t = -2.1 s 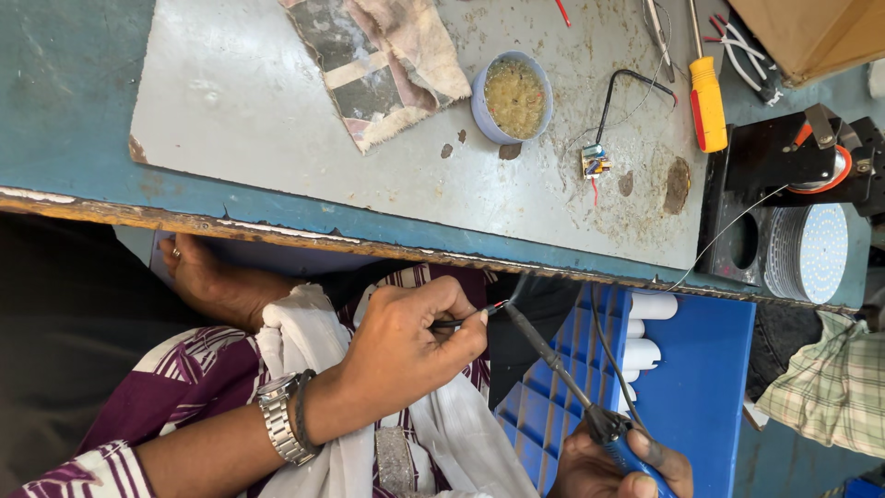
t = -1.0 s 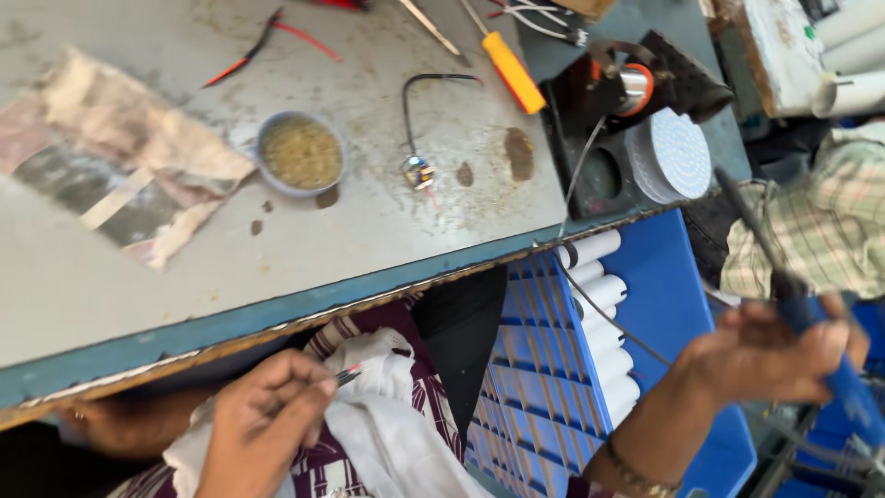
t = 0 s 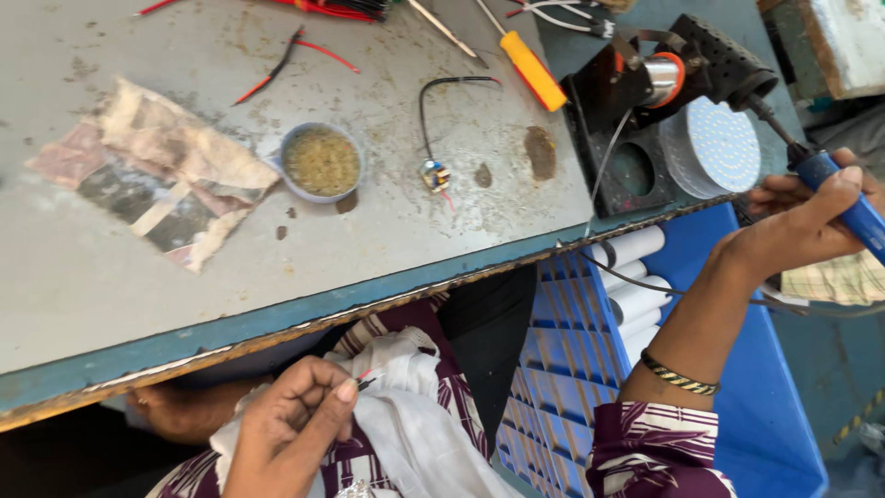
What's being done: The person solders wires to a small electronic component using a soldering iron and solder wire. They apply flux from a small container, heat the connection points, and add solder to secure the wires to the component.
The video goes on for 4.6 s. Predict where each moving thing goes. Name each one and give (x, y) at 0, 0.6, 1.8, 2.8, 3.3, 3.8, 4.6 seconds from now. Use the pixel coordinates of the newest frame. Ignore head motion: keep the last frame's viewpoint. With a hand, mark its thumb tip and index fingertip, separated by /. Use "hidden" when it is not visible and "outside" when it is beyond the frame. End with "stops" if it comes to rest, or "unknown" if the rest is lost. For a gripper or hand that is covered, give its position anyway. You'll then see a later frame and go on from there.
blue-handled soldering iron: (809, 162) (761, 136) hidden hidden hidden hidden hidden
black two-wire cable with connector: (351, 387) (368, 384) (12, 400) (212, 308) (208, 282) (214, 274) (186, 189)
small circuit board with wires: (436, 176) (436, 176) (372, 217) (353, 228) (349, 221) (343, 215) (331, 224)
left hand: (348, 389)/(354, 392) (370, 390)/(372, 396) (160, 355)/(124, 351) (311, 322)/(302, 301) (322, 279)/(319, 276) (324, 267)/(316, 249) (267, 183)/(242, 171)
right hand: (851, 179)/(838, 163) (734, 160)/(729, 150) (382, 233)/(382, 208) (342, 292)/(348, 262) (354, 251)/(366, 255) (346, 242)/(366, 233) (393, 249)/(407, 234)

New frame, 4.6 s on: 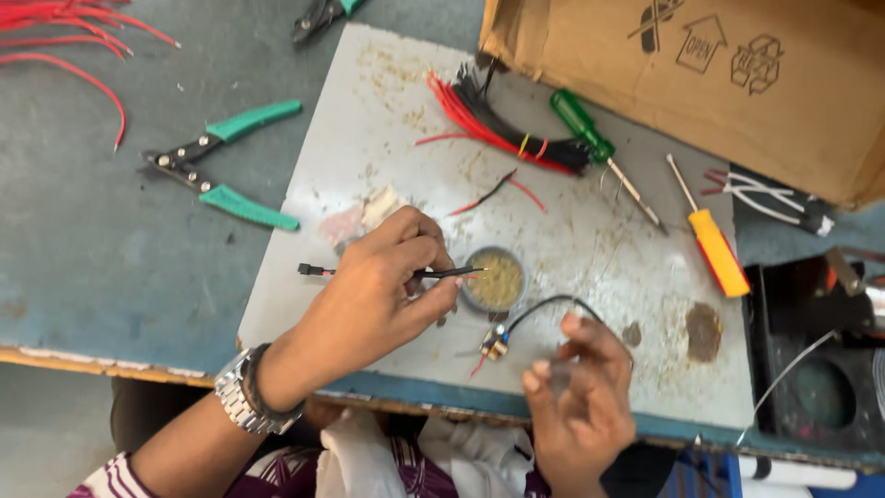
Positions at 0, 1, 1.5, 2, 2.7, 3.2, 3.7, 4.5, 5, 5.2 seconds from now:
black two-wire cable with connector: (401, 274) (412, 265) (411, 264) (410, 264) (382, 275) (375, 280) (368, 278) (365, 267) (360, 272) (359, 276)
left hand: (456, 288)/(441, 271) (459, 288)/(439, 273) (459, 284)/(441, 270) (457, 285)/(439, 271) (444, 306)/(432, 291) (430, 298)/(411, 286) (423, 280)/(401, 280) (430, 315)/(431, 296) (412, 326)/(422, 311) (413, 323)/(429, 302)
right hand: (526, 369)/(544, 362) (513, 389)/(530, 388) (517, 388)/(534, 389) (521, 390)/(535, 391) (530, 387)/(543, 390) (531, 386)/(542, 391) (527, 387)/(539, 391) (529, 383)/(543, 389) (532, 381)/(546, 384) (534, 372)/(549, 375)

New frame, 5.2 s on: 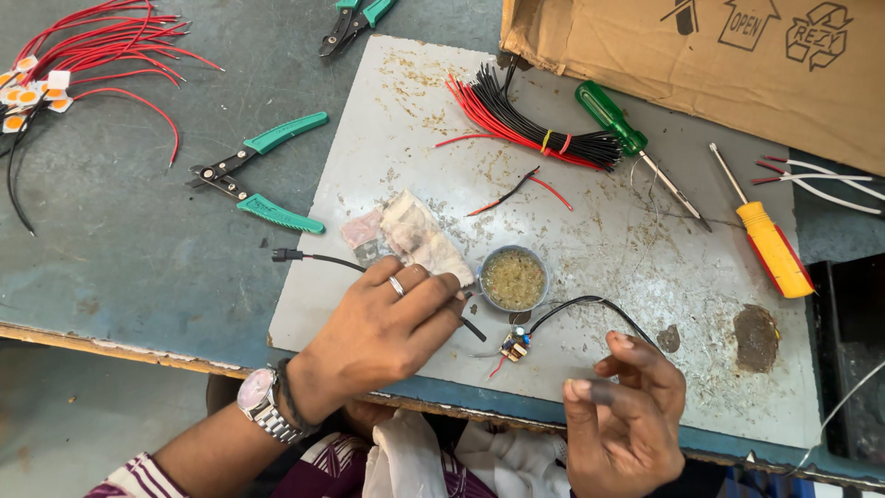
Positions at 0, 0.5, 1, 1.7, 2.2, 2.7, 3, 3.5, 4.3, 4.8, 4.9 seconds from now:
blue-handled soldering iron: hidden hidden hidden hidden hidden outside outside outside (845, 462) (607, 356) (598, 363)
black two-wire cable with connector: (384, 279) (406, 340) (390, 343) (399, 339) (377, 347) (371, 356) (376, 362) (386, 365) (400, 368) (384, 372) (380, 372)
left hand: (438, 327)/(453, 306) (460, 371)/(456, 355) (442, 370)/(443, 353) (450, 374)/(444, 361) (447, 374)/(439, 361) (437, 398)/(427, 384) (451, 413)/(440, 399) (469, 410)/(463, 386) (488, 413)/(476, 400) (474, 407)/(457, 398) (471, 408)/(453, 398)
right hand: (566, 379)/(581, 383) (547, 369)/(570, 349) (674, 441)/(697, 441) outside outside outside outside outside outside (575, 389)/(580, 384) (567, 388)/(564, 390)

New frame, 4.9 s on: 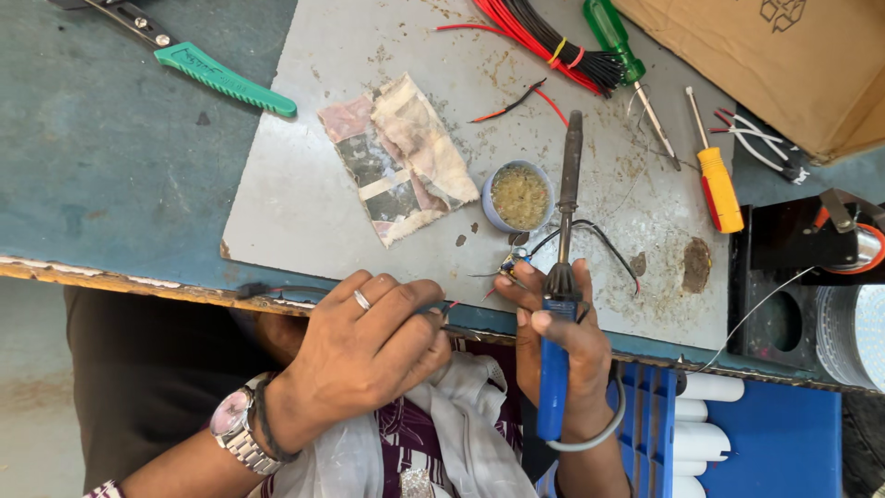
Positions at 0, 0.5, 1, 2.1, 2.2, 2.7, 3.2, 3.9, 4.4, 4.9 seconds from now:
blue-handled soldering iron: (560, 289) (542, 280) (537, 283) (573, 293) (579, 308) (551, 292) (558, 282) (558, 260) stops
small circuit board with wires: (514, 261) (503, 267) (490, 266) (489, 266) (486, 267) (486, 267) (483, 267) stops
left hand: (441, 331)/(428, 321) (456, 341)/(449, 313) (449, 333)/(432, 318) (452, 333)/(433, 316) (448, 335)/(430, 320) (437, 326)/(424, 320) (421, 323)/(422, 309) (410, 320)/(423, 301) (426, 327)/(430, 304) (429, 331)/(431, 311)
right hand: (523, 312)/(531, 313) (504, 304)/(523, 302) (494, 314)/(510, 303) (493, 316)/(546, 323) (500, 316)/(551, 329) (481, 308)/(529, 309) (480, 308)/(543, 310) (490, 296)/(541, 288) stops

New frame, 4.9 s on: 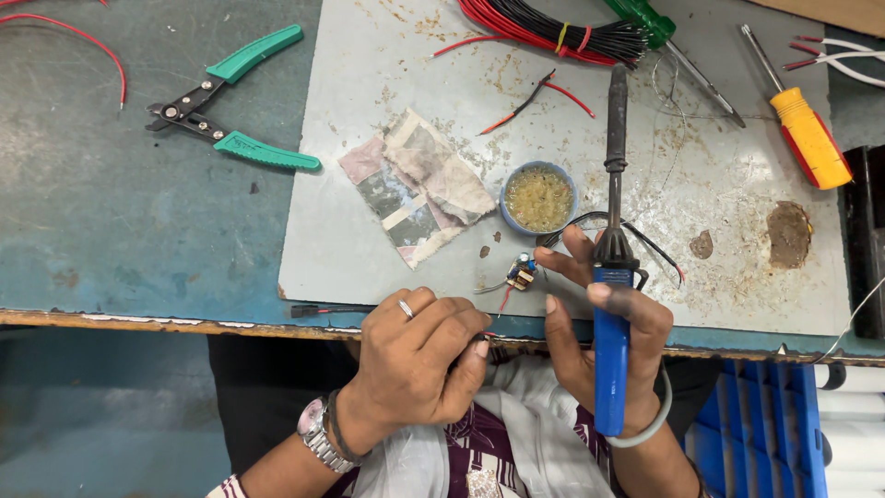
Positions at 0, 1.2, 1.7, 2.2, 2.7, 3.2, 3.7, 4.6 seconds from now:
blue-handled soldering iron: (613, 257) (567, 236) (546, 236) (715, 308) (795, 422) (805, 395) (795, 420) (618, 379)
black two-wire cable with connector: (390, 315) (379, 316) (374, 306) stops
small circuit board with wires: (521, 273) (518, 275) (508, 275) (510, 277) (502, 276) (496, 275) (499, 273) (502, 270)
left hand: (480, 341)/(479, 321) (459, 343)/(454, 324) (456, 350)/(450, 328) (461, 337)/(445, 325) (456, 344)/(436, 328) (453, 343)/(436, 329) (456, 338)/(441, 326) (463, 334)/(444, 325)
right hand: (548, 302)/(595, 291) (504, 289)/(548, 258) (497, 289)/(527, 267) (614, 330)/(692, 333) (706, 374)/(748, 361) (714, 382)/(765, 379) (819, 467)/(782, 419) (644, 390)/(655, 363)

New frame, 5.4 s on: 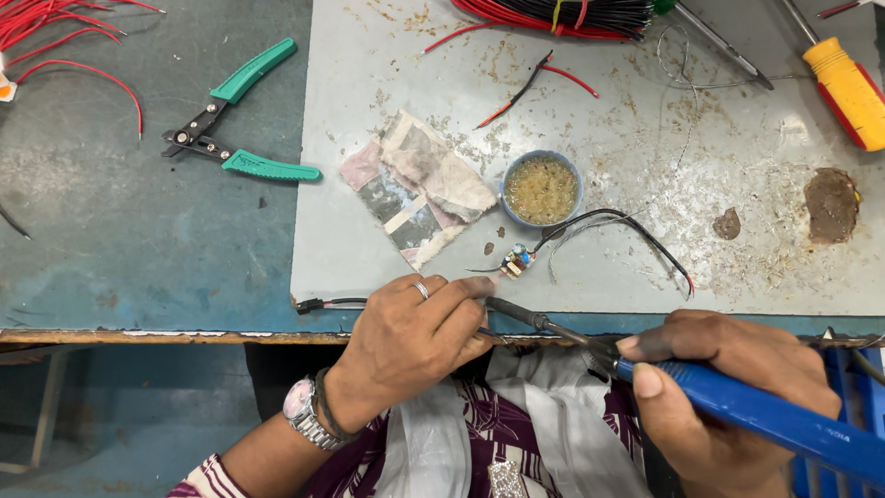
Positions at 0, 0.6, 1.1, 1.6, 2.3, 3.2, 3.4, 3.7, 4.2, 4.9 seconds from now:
blue-handled soldering iron: (613, 361) (632, 362) (619, 357) (608, 357) (641, 355) (650, 353) (653, 353) (677, 352) (711, 332) (724, 254)
left hand: (484, 325)/(465, 318) (482, 328)/(463, 323) (485, 331)/(463, 323) (483, 325)/(465, 320) (481, 322)/(461, 322) (479, 327)/(460, 322) (479, 326)/(460, 321) (482, 325)/(463, 319) (468, 316)/(461, 307) (479, 311)/(465, 296)
right hand: (637, 358)/(650, 338) (665, 368)/(674, 339) (645, 360)/(654, 334) (636, 360)/(648, 339) (673, 358)/(686, 333) (681, 356)/(696, 329) (681, 355)/(697, 330) (719, 353)/(729, 339) (778, 369)/(774, 352) (741, 325)/(762, 273)

